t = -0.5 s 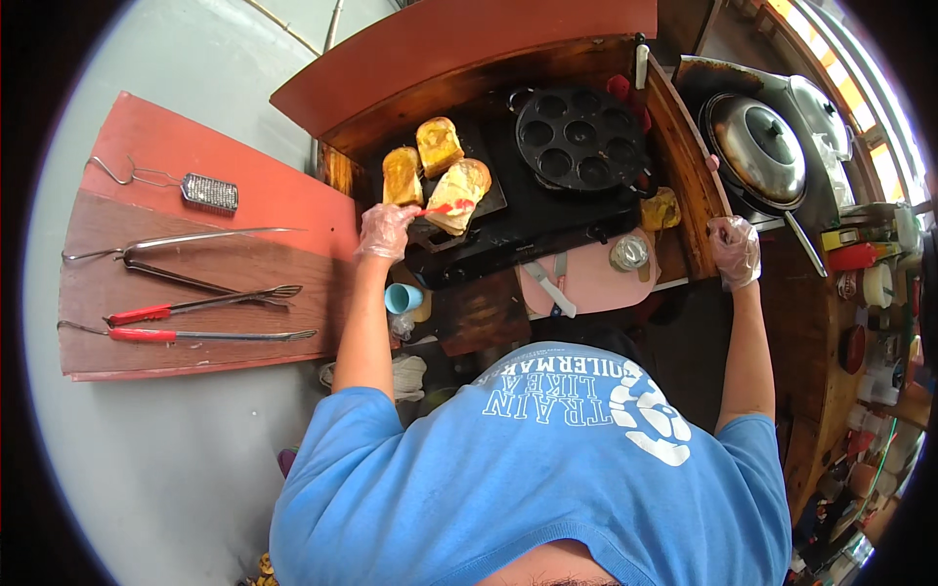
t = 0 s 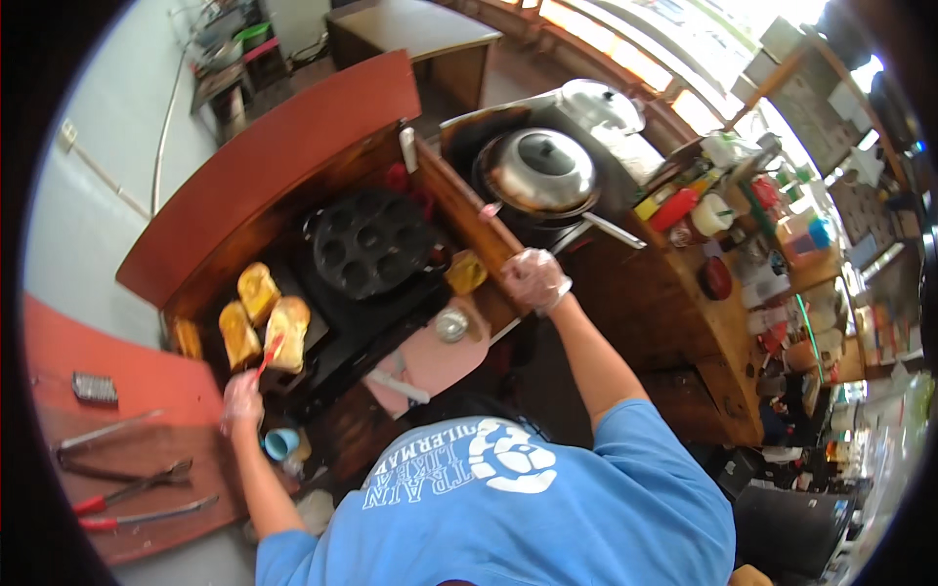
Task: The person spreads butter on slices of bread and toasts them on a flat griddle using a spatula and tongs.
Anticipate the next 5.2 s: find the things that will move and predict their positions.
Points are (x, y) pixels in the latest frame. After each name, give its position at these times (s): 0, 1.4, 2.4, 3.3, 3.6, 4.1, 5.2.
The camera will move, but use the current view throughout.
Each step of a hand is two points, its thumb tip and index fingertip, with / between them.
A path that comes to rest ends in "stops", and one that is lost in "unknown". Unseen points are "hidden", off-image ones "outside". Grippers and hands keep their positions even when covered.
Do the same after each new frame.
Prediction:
red spatula: (270, 356) (262, 370) (253, 359) (418, 301) hidden hidden hidden
domed steel wok lid with black knob: (539, 170) (539, 170) (539, 170) (539, 170) (539, 170) (539, 170) (345, 234)
long-handled metal strainer: (607, 227) (607, 227) (607, 227) (607, 227) (607, 227) (607, 227) (574, 189)
left hand: (247, 384)/(249, 375) (264, 399)/(266, 398) (256, 395)/(256, 392) (391, 322)/(390, 320) (448, 282)/(443, 281) (545, 161)/(540, 152) (329, 183)/(321, 184)
right hand: (506, 270)/(509, 269) (523, 260)/(520, 260) (521, 260)/(519, 260) (515, 268)/(516, 266) (526, 291)/(527, 289) (627, 295)/(619, 303) (609, 219)/(603, 232)

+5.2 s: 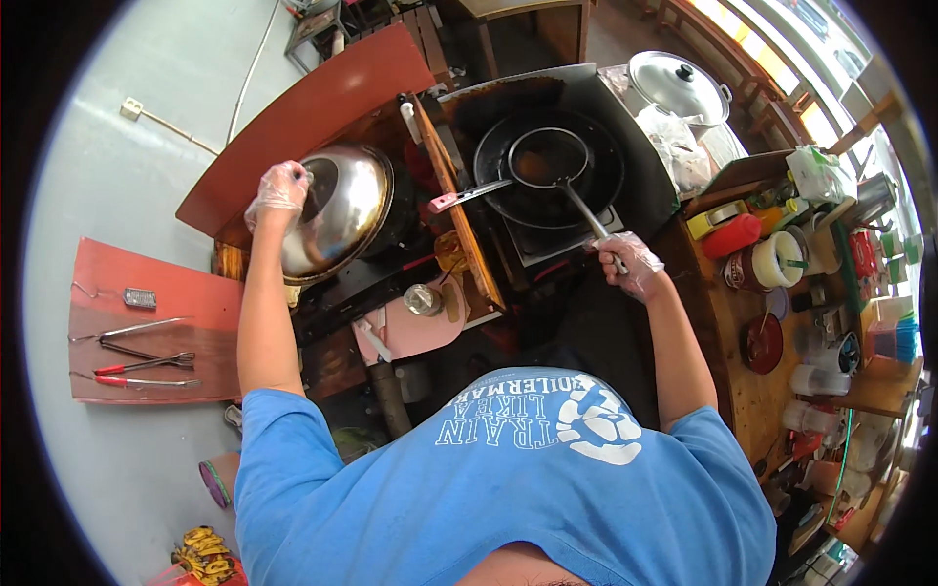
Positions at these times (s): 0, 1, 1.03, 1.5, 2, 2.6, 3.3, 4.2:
domed steel wok lid with black knob: (328, 208) (370, 209) stops
long-handled metal strainer: (566, 186) (588, 169) (588, 169) (575, 163) (588, 161) (589, 178) (569, 185) (569, 185)
left hand: (308, 169)/(305, 168) (359, 186)/(351, 179) (360, 186)/(351, 179) (363, 185)/(354, 175) (369, 182)/(364, 167) (435, 224)/(431, 212) (341, 386)/(341, 388) (289, 369)/(290, 369)
right hand: (606, 230)/(596, 245) (607, 243)/(611, 249) (607, 243)/(610, 249) (602, 239)/(608, 246) (611, 239)/(618, 237) (606, 236)/(606, 246) (593, 257)/(588, 253) (617, 258)/(612, 259)

